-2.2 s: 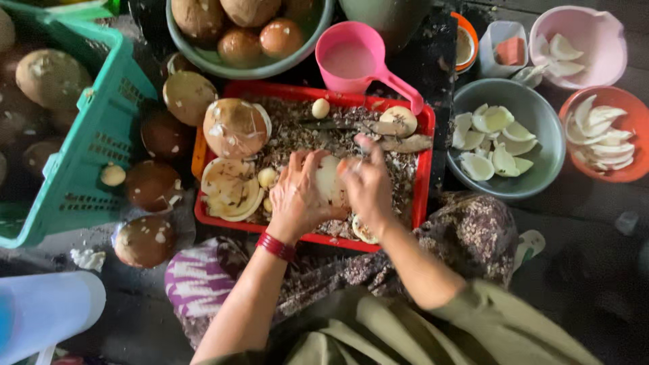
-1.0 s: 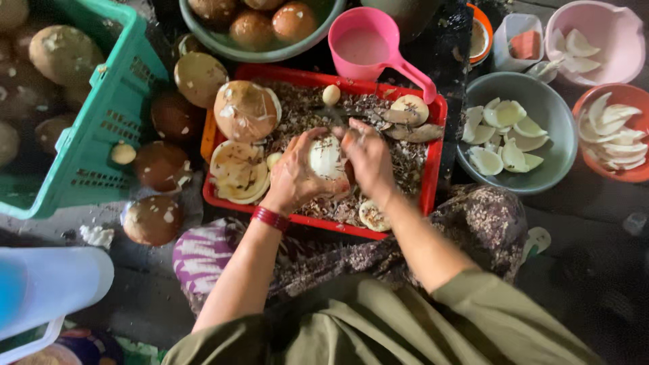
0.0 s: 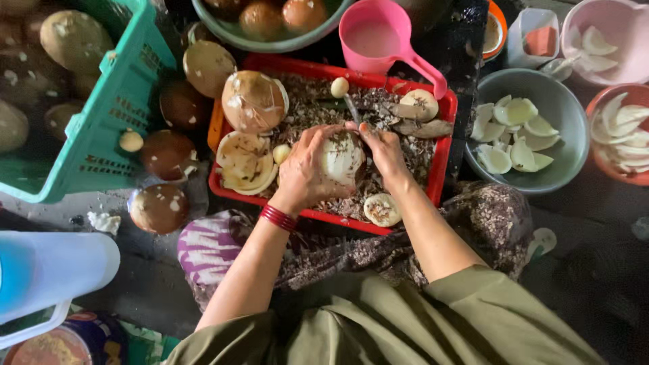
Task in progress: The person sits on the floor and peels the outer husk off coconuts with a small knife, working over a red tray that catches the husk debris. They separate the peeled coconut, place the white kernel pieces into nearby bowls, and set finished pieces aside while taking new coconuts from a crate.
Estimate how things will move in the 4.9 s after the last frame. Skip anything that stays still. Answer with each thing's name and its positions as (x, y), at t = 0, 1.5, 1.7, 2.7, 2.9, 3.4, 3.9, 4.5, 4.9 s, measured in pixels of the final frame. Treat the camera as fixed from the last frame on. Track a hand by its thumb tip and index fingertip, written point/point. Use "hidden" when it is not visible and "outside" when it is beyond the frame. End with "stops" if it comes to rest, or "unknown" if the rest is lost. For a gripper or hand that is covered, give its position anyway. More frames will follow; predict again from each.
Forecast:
partly peeled white coconut: (339, 161) (346, 163) (341, 155) (341, 161) (342, 160) (337, 154) (335, 153) (333, 148) (331, 154)
small peeling knife: (353, 113) (351, 121) (351, 120) (352, 116) (352, 115) (355, 116) (360, 112) (338, 130) (324, 142)
left hand: (348, 194)/(337, 127) (353, 196)/(342, 133) (354, 171)/(338, 125) (358, 191)/(330, 130) (358, 185)/(336, 132) (350, 183)/(325, 127) (357, 187)/(316, 121) (352, 179)/(328, 124) (355, 184)/(332, 130)
right hand: (361, 129)/(349, 131) (359, 132)/(350, 140) (352, 152)/(349, 146) (357, 148)/(356, 141) (357, 137)/(347, 136) (364, 127)/(354, 127) (370, 127)/(353, 128) (346, 142)/(342, 133) (344, 140)/(346, 135)

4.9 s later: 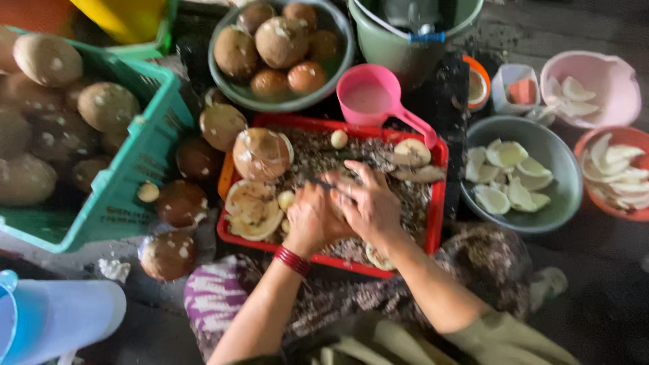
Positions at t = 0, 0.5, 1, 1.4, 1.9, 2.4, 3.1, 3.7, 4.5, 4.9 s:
small peeling knife: (326, 186) (366, 162) (348, 173) (334, 181) hidden hidden (367, 153) (348, 159) (353, 155) (350, 160)
left hand: (356, 226)/(332, 174) (349, 230)/(320, 163) (353, 227)/(328, 171) (354, 228)/(324, 172) (351, 228)/(323, 173) (351, 226)/(333, 173) (354, 224)/(332, 166) (353, 219)/(331, 162) (351, 230)/(310, 171) (352, 224)/(323, 170)
right hand: (345, 184)/(346, 179) (363, 181)/(355, 185) (354, 184)/(351, 177) (352, 187)/(352, 184) (358, 183)/(351, 182) (350, 188)/(351, 175) (366, 178)/(359, 181) (346, 177)/(345, 177) (366, 173)/(353, 173) (343, 184)/(342, 177)

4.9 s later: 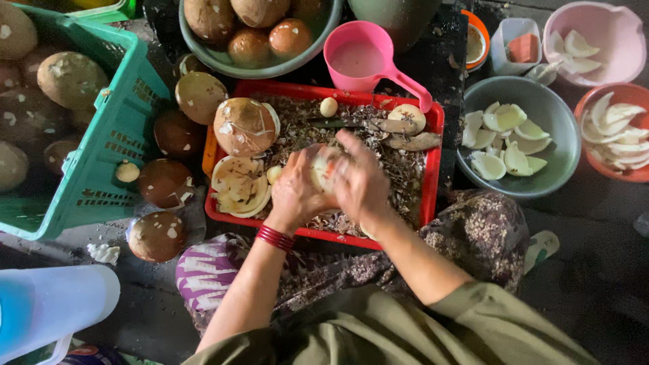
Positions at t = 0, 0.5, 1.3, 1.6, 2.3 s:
partly peeled white coconut: (322, 170) (329, 181) (331, 169) (324, 165) (332, 157)
left hand: (346, 203)/(314, 149) (339, 209)/(324, 149) (347, 192)/(325, 143) (347, 176)/(299, 143) (354, 185)/(322, 132)
right hand: (335, 164)/(334, 156) (352, 150)/(339, 162) (344, 157)/(346, 157) (356, 150)/(345, 147) (337, 154)/(336, 143)

